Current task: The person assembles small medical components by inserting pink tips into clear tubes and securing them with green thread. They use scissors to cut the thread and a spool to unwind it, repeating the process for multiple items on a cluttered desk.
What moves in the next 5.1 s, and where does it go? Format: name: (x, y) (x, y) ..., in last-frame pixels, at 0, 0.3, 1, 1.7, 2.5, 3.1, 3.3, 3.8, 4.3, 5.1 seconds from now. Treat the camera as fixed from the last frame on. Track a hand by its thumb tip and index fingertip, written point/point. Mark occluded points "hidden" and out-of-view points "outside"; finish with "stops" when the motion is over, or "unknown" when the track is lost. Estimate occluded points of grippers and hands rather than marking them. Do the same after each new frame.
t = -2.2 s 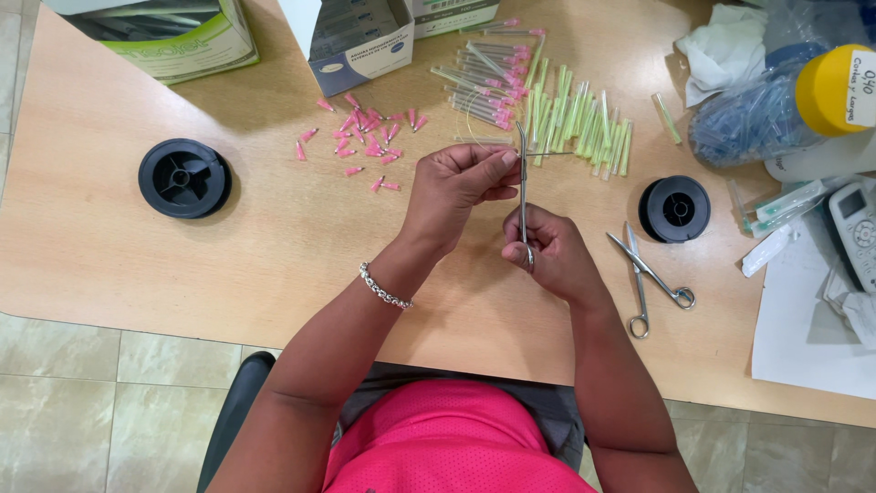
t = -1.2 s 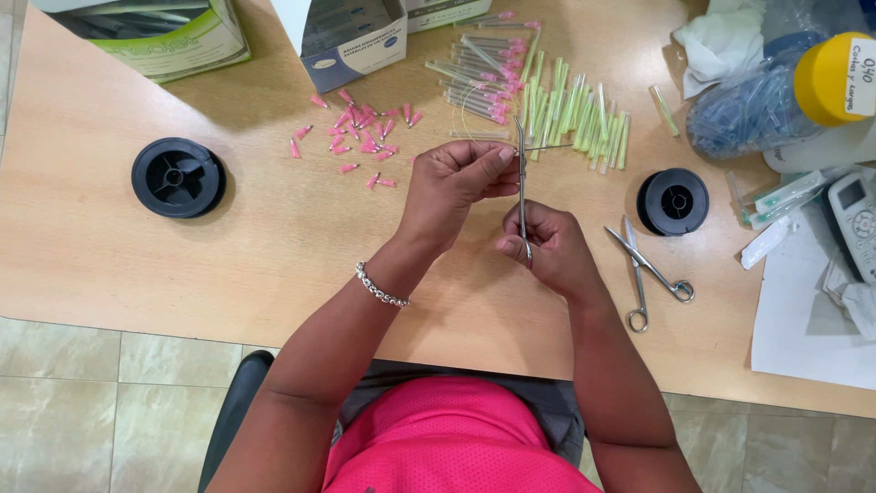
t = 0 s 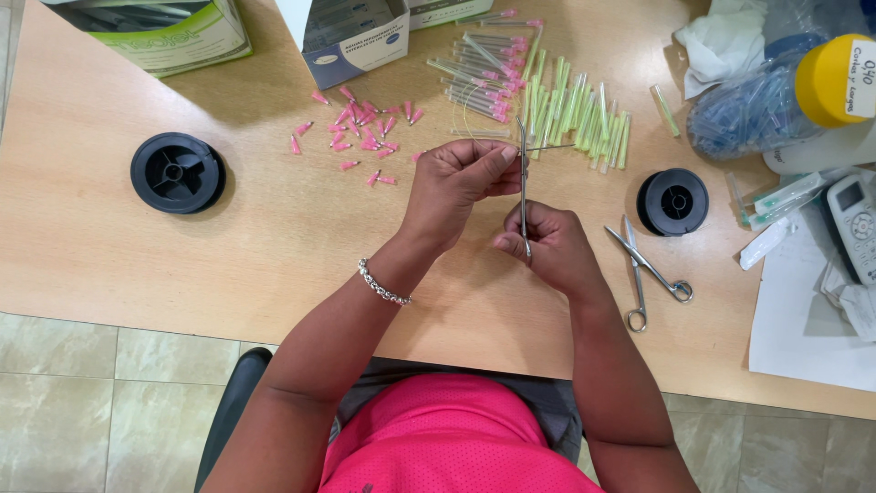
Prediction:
steel forceps: (523, 196) (528, 197) (513, 188) (525, 229) (503, 253) stops
needle with yellow-green thread: (539, 147) (542, 149) (533, 154) (493, 113) (571, 182) (738, 201) (797, 207) (632, 162) (525, 202) (520, 174)
pink needle hub: hidden hidden hidden hidden (540, 186) hidden hidden hidden (421, 130) (421, 130)
left hand: (510, 150)/(512, 154) (513, 152)/(516, 156) (509, 151)/(508, 153) (477, 119)/(483, 116) (536, 183)/(537, 187) (444, 122)/(437, 126) (185, 38)/(201, 60) (277, 130)/(293, 106) (516, 223)/(518, 212) (511, 186)/(515, 175)
right hand: (492, 238)/(508, 238) (499, 238)/(511, 246) (479, 219)/(508, 231) (515, 273)/(530, 200) (552, 200)/(565, 185) (749, 190)/(756, 190) (805, 191)/(812, 198) (634, 167)/(635, 167) (536, 203)/(545, 209) (573, 208)/(583, 186)

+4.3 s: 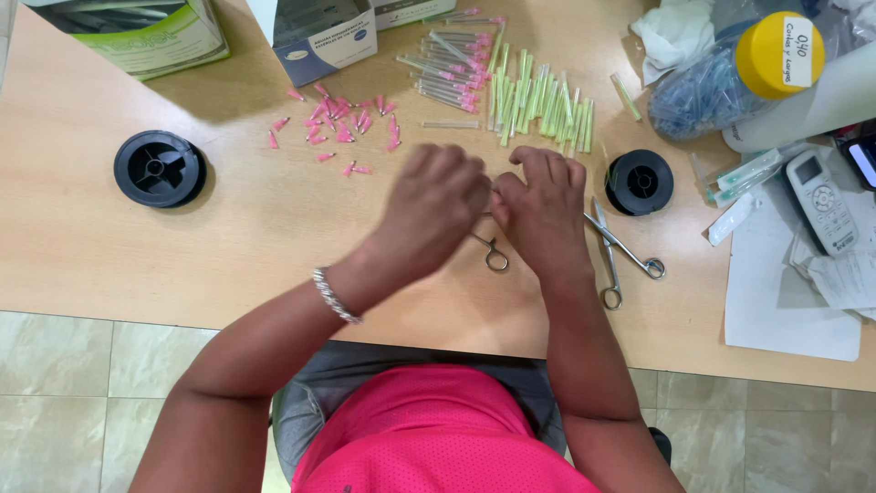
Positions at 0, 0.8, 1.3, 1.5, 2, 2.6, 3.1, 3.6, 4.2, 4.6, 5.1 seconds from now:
steel forceps: (479, 238) (479, 238) (459, 230) (466, 230) (478, 203) (480, 198) (473, 195) (478, 197) (471, 202) (476, 192) (476, 194)
needle with yellow-green thread: (490, 185) (484, 159) (472, 172) (469, 162) (486, 167) (493, 184) (492, 178) (494, 173) (479, 152) (495, 178) (490, 173)
left hand: (481, 205)/(481, 192) (476, 171)/(480, 162) (471, 172)/(474, 163) (467, 164)/(470, 156) (479, 184)/(483, 170) (484, 196)/(491, 179) (481, 191)/(490, 173) (479, 189)/(489, 173) (469, 166)/(476, 151) (480, 189)/(489, 175) (475, 183)/(485, 169)
right hand: (502, 187)/(511, 192) (535, 188)/(541, 166) (497, 266)/(496, 224) (507, 265)/(509, 235) (526, 265)/(468, 252) (539, 265)/(470, 252) (518, 258)/(474, 258) (508, 245)/(489, 265) (522, 264)/(461, 261) (544, 244)/(470, 253) (534, 235)/(486, 261)

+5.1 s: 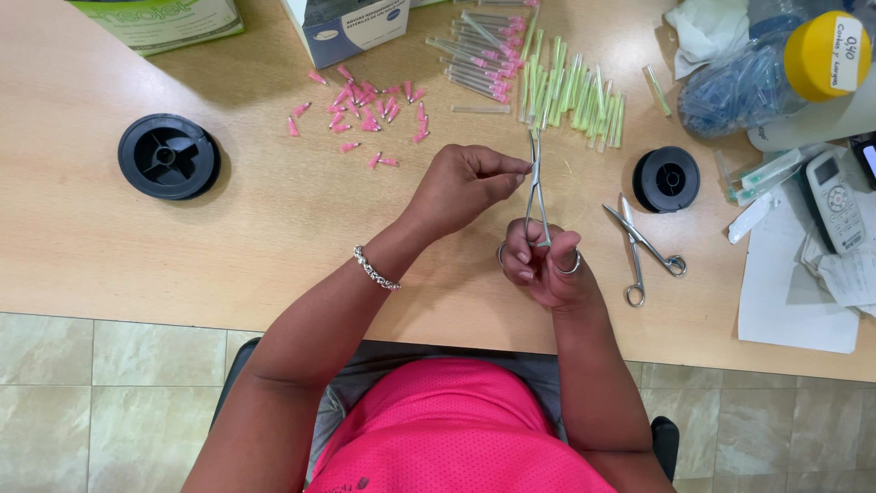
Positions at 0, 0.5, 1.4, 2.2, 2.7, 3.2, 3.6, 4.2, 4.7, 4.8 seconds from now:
steel forceps: (535, 194) (544, 190) (535, 197) (543, 210) (541, 221) (541, 227) (541, 228) (537, 242) (527, 237) (527, 237)
needle with yellow-green thread: (534, 168) (529, 164) (537, 178) (530, 155) (531, 176) (532, 183) (531, 185) (517, 143) (522, 154) (523, 162)
left hand: (519, 178)/(529, 164) (520, 174)/(529, 159) (522, 190)/(530, 175) (520, 168)/(527, 153) (523, 183)/(533, 171) (526, 191)/(535, 178) (525, 193)/(534, 181) (507, 155)/(509, 144) (516, 166)/(515, 154) (519, 176)/(519, 164)
right hand: (580, 235)/(522, 258) (592, 228)/(509, 245) (573, 239)/(507, 257) (552, 270)/(514, 269) (515, 276)/(530, 276) (511, 278)/(527, 281) (510, 274)/(530, 280) (545, 294)/(559, 230) (560, 262)/(562, 210) (544, 206)/(550, 182)

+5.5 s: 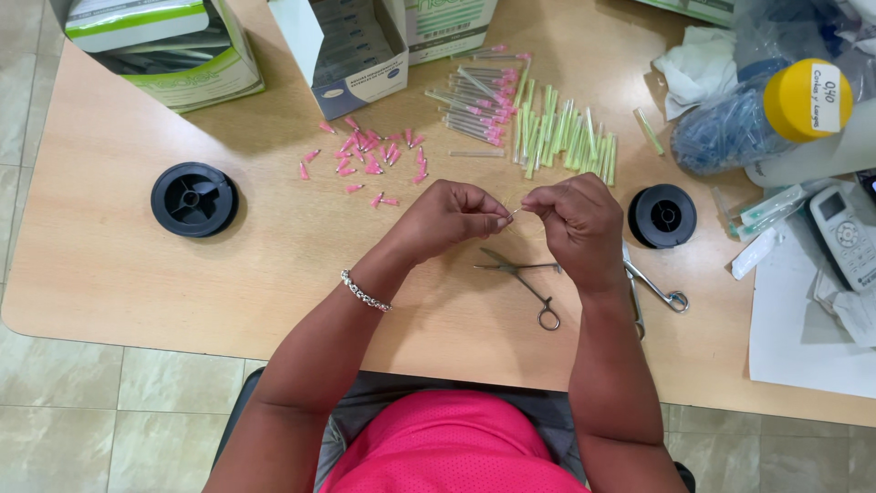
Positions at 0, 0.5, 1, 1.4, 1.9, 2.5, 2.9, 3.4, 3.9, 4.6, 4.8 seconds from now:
needle with yellow-green thread: (515, 212) (504, 206) (516, 209) (531, 207) (551, 241) (517, 203) (508, 194) (527, 210) (509, 180) (508, 181) (525, 197)
left hand: (503, 226)/(508, 216) (506, 209)/(518, 192) (511, 218)/(522, 187) (507, 226)/(522, 207) (501, 281)/(527, 267) (504, 211)/(511, 175) (494, 210)/(511, 172) (509, 232)/(522, 203) (502, 198)/(507, 161) (502, 199)/(508, 161) (509, 219)/(521, 190)
right hand: (526, 197)/(527, 202) (512, 203)/(513, 198) (526, 199)/(527, 198) (539, 203)/(542, 199) (604, 184)/(605, 179) (535, 218)/(529, 216) (535, 208)/(525, 198) (544, 203)/(540, 199) (517, 216)/(521, 218) (520, 213)/(519, 214) (538, 201)/(536, 200)

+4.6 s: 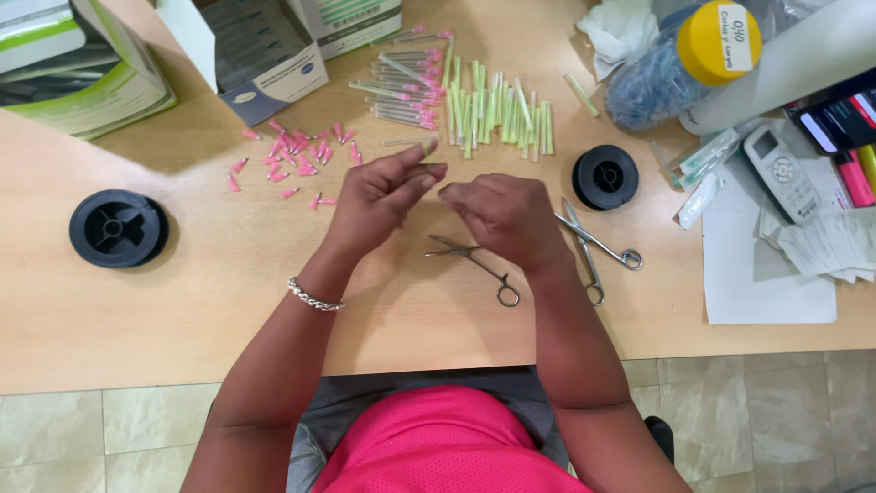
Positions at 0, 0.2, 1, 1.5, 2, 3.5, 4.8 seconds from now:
needle with yellow-green thread: (433, 164) (452, 178) (436, 187) (443, 184) (446, 201) (441, 186) (414, 180)
left hand: (431, 183)/(431, 144) (444, 202)/(451, 171) (441, 196)/(447, 187) (444, 194)/(446, 185) (446, 217)/(450, 209) (433, 195)/(438, 180) (424, 193)/(428, 179)
right hand: (448, 195)/(447, 196) (462, 180)/(461, 180) (451, 181)/(457, 179) (454, 195)/(450, 171) (444, 219)/(447, 176) (449, 186)/(446, 182) (432, 210)/(419, 193)

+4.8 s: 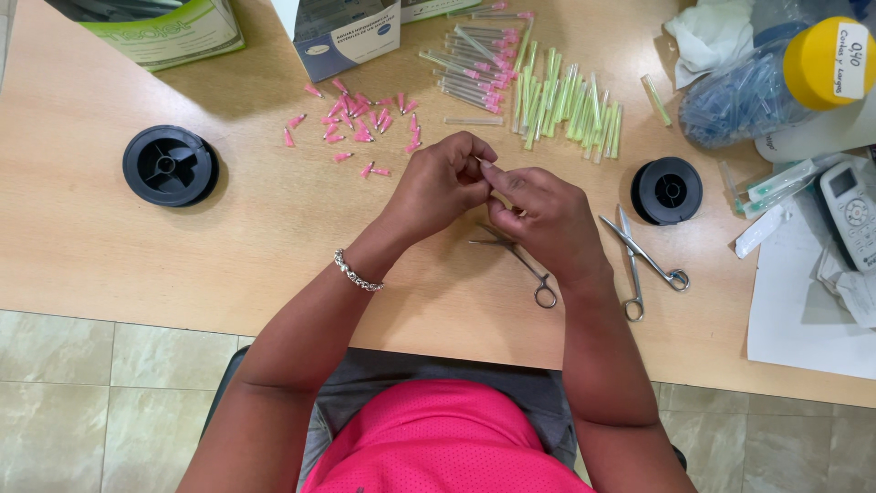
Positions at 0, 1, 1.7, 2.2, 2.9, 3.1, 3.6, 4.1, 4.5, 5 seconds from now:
needle with yellow-green thread: (480, 162) (477, 164) (554, 149) (528, 162) (517, 164) (514, 165) (510, 176) (505, 164) (515, 170) (521, 180)
clear plastic tube: (474, 120) (474, 120) (494, 142) (510, 159) (507, 163) (503, 163) (500, 173) (497, 163) (505, 169) (512, 180)
left hand: (486, 177)/(493, 163) (488, 180)/(482, 153) (485, 141)/(484, 136) (503, 160)/(522, 154) (506, 168)/(515, 156) (504, 169)/(511, 156) (502, 176)/(501, 161) (501, 168)/(514, 163) (506, 167)/(509, 170) (510, 176)/(519, 182)
right hand: (494, 195)/(485, 176) (495, 177)/(493, 175) (559, 147)/(559, 145) (536, 159)/(540, 155) (525, 165)/(526, 163) (520, 166)/(523, 158) (509, 184)/(516, 160) (511, 175)/(514, 153) (513, 179)/(526, 143) (507, 183)/(514, 159)

